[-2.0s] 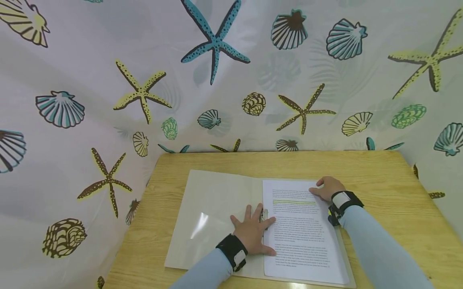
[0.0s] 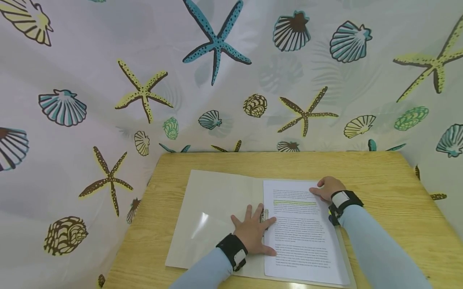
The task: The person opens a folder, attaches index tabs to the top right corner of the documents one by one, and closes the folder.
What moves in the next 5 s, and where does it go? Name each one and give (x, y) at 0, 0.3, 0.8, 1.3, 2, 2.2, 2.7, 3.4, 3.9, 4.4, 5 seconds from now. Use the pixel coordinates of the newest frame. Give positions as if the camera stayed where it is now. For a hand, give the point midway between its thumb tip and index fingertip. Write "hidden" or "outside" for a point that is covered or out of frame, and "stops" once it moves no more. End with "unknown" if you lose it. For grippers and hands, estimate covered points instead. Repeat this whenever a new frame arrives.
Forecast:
right hand: (312, 187) (314, 187) (315, 184) (329, 181) (320, 221) (320, 223) (317, 229) (317, 231) (317, 228) (325, 221) (329, 219)

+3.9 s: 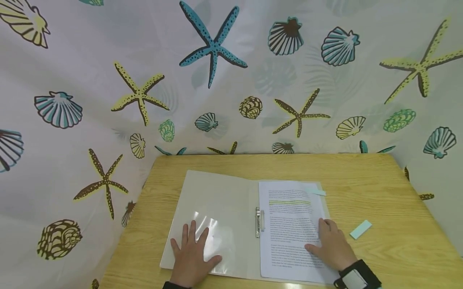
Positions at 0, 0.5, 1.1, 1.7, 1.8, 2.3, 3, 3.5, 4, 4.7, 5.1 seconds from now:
printed page with yellow highlight: (295, 228) (297, 228) (296, 228) (293, 228) (293, 228) (288, 226) (253, 221) (243, 223) stops
light blue index tab: (316, 192) (318, 190) (318, 186) (306, 180) (304, 178) (299, 176) (232, 179) (221, 178) stops
left hand: (216, 237) (214, 235) (222, 235) (224, 235) (225, 236) (227, 235) (257, 237) (267, 242) (259, 243) stops
right hand: (311, 228) (319, 222) (323, 219) (314, 210) (311, 210) (295, 215) (269, 220) (263, 226) (262, 229) (264, 225) (264, 225)

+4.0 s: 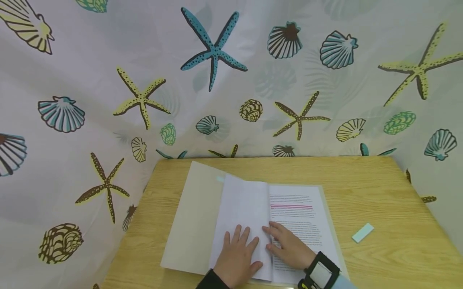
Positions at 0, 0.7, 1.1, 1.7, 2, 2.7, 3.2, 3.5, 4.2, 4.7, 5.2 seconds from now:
light blue index tab pad: (362, 233) (362, 233) (362, 233) (362, 233) (362, 233) (362, 233) (362, 233) (361, 233) (359, 233) (330, 215) (294, 222)
left hand: (260, 245) (257, 249) (258, 248) (260, 245) (261, 244) (263, 245) (261, 244) (259, 242) (261, 242) (264, 235) (279, 231)
right hand: (264, 232) (265, 228) (266, 227) (268, 225) (270, 224) (323, 216) (361, 226) (362, 223) (359, 220) (326, 198) (293, 208)

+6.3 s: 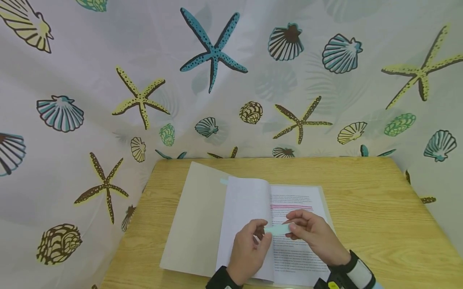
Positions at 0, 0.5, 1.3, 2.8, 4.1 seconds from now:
light blue index tab pad: (278, 230) (277, 231) (277, 231) (282, 229) (287, 224)
right hand: (287, 218) (286, 219) (285, 220) (277, 225) (284, 220)

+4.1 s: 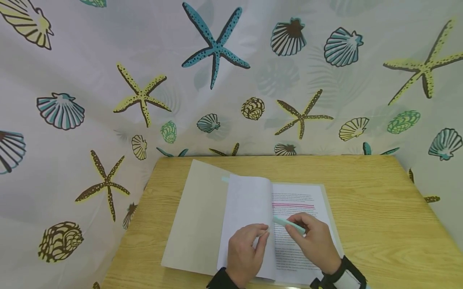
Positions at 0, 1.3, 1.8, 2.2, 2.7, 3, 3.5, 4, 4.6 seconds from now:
light blue index tab pad: (289, 225) (367, 233) (365, 235) (360, 234) stops
light blue index tab: (269, 227) (262, 234) (263, 235) (263, 235) (256, 235) (264, 245) (275, 254) (277, 251) (279, 248)
left hand: (267, 229) (259, 235) (260, 235) (260, 236) (256, 239) (261, 246) (274, 248) (273, 248) (278, 241)
right hand: (286, 219) (362, 218) (362, 222) (358, 221) (353, 218) (313, 231) (276, 247) (278, 247) (283, 239)

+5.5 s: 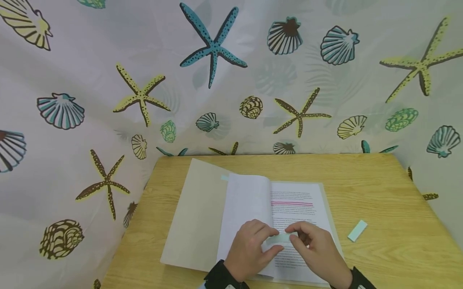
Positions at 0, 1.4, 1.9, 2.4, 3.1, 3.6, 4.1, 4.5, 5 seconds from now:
light blue index tab: (281, 238) (309, 187) stops
left hand: (280, 236) (295, 202) (304, 214) (302, 216) (302, 218) unknown
right hand: (287, 228) (310, 185) (307, 185) stops

